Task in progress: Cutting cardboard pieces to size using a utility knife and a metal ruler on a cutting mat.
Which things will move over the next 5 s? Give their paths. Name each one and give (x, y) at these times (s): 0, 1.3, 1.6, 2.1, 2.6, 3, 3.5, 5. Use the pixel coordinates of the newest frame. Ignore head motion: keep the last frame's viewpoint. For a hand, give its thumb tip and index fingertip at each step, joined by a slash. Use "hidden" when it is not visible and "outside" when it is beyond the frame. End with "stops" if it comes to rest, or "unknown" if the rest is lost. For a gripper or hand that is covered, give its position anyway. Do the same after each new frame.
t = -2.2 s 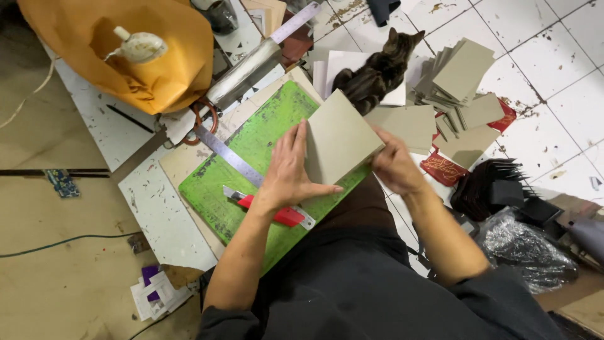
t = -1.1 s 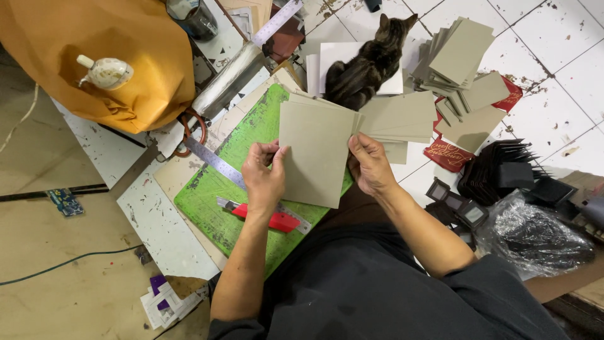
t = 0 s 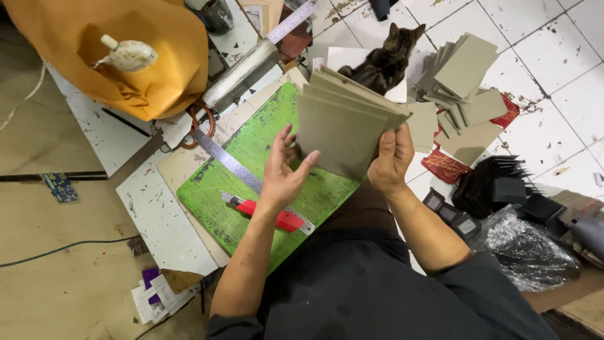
stack of small grey cardboard pieces: (353, 121) (439, 171) (477, 143) (479, 108) stops
single small grey cardboard piece: (338, 138) (318, 135) (317, 138) (316, 137) (315, 139) (317, 142) (318, 142) (311, 139)
bunch of long grey cardboard strips: (411, 126) (411, 126) (411, 126) (411, 126) (411, 126) (397, 106) (400, 103) (405, 56)
left hand: (317, 157)/(288, 127) (289, 153)/(292, 158) (288, 152)/(290, 156) (290, 149)/(292, 154) (290, 149)/(288, 149) (292, 151)/(290, 149) (293, 150)/(290, 150) (274, 164)/(280, 170)
right hand: (393, 135)/(380, 134) (473, 180)/(471, 175) (515, 152)/(509, 150) (412, 162)/(407, 166) (389, 133)/(388, 137) (392, 123)/(393, 130) (397, 128)/(397, 141) (424, 84)/(431, 95)

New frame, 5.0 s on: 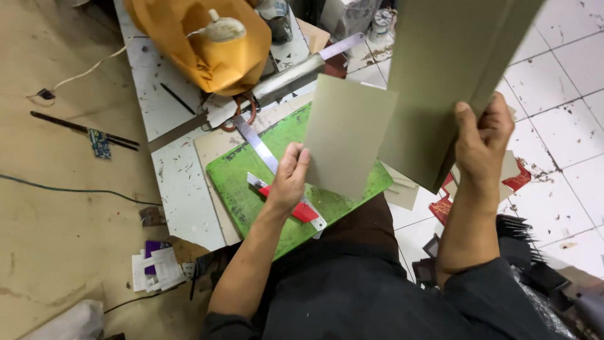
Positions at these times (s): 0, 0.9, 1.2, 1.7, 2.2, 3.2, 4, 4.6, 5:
single small grey cardboard piece: (347, 136) (300, 142) (273, 137) hidden hidden hidden hidden (271, 181) (283, 189)
bunch of long grey cardboard strips: (453, 66) (301, 116) (271, 117) (273, 134) (289, 157) (297, 166) (290, 171) (297, 164) (298, 167)
red utility knife: (288, 202) (288, 202) (282, 191) (365, 191) (397, 214) (437, 186) (436, 172) (406, 121) (382, 107)
metal ruler: (265, 156) (265, 156) (291, 162) (332, 172) (349, 193) (409, 148) (406, 126) (389, 77) (362, 96)
left hand: (308, 152)/(312, 159) (267, 147)/(262, 123) (228, 141)/(226, 112) (230, 160)/(239, 136) (250, 177)/(248, 156) (238, 197)/(222, 200) (232, 203)/(189, 201) (203, 213)/(200, 202) (221, 191)/(217, 192)
right hand: (460, 103)/(466, 112) (343, 162)/(339, 160) (289, 204)/(288, 179) (371, 206)/(375, 193) (395, 231)/(391, 209) (426, 197)/(428, 198) (423, 182)/(424, 180) (377, 134)/(382, 136) (367, 126)/(376, 126)

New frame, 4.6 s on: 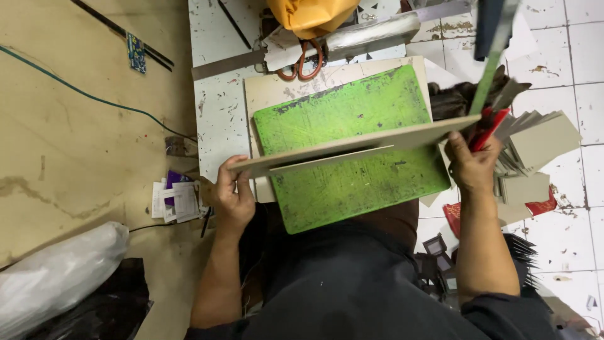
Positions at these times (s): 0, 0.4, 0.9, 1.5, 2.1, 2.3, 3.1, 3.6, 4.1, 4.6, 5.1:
single small grey cardboard piece: (330, 158) (331, 165) (333, 172) (337, 172) (316, 162) (309, 163) (298, 164) (297, 166) (294, 167) (293, 165) (302, 161)
bunch of long grey cardboard strips: (357, 144) (349, 144) (350, 150) (353, 151) (353, 150) (352, 149) (345, 154) (341, 155) (341, 155) (340, 153) (350, 150)
red utility knife: (491, 128) (462, 103) (459, 105) (395, 127) stops
metal ruler: (491, 71) (442, 82) (440, 68) (359, 90) stops
left hand: (246, 171)/(245, 158) (262, 147)/(258, 147) (266, 157)/(259, 155) (262, 166)/(256, 155) (263, 182)/(255, 164) (261, 183)/(256, 166) (261, 186)/(253, 169) (261, 187)/(251, 169) (260, 186)/(251, 171) (275, 209)/(256, 182) (275, 206)/(252, 175)
right hand: (451, 133)/(455, 137) (438, 120)/(448, 122) (436, 119)/(444, 122) (387, 140)/(406, 112) (325, 202)/(303, 147) (317, 198)/(293, 145) (317, 199)/(291, 146) (339, 194)/(314, 135) (339, 193)/(315, 134) (338, 192)/(314, 136) (333, 182)/(323, 123)

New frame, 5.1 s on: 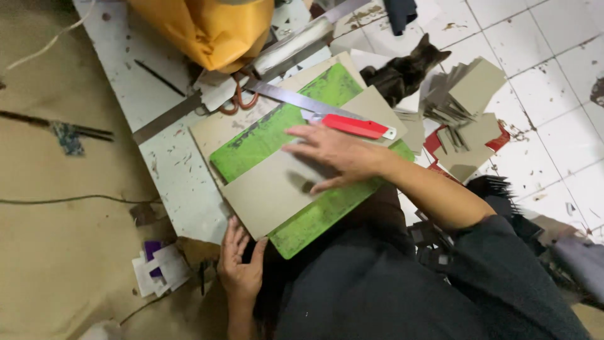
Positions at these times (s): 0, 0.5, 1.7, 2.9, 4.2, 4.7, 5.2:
red utility knife: (352, 126) (344, 123) (381, 170) (355, 222) (354, 218) stops
metal ruler: (304, 102) (301, 101) (328, 118) (305, 156) (306, 151) stops
left hand: (264, 241)/(231, 220) (302, 173)/(288, 153) (308, 165)/(301, 147) (298, 161)/(293, 150) (300, 158)/(297, 135) stops
right hand: (310, 198)/(280, 147) (332, 136)/(336, 111) (368, 184)/(382, 166) (345, 229)/(344, 199) (343, 224)/(340, 194) stops

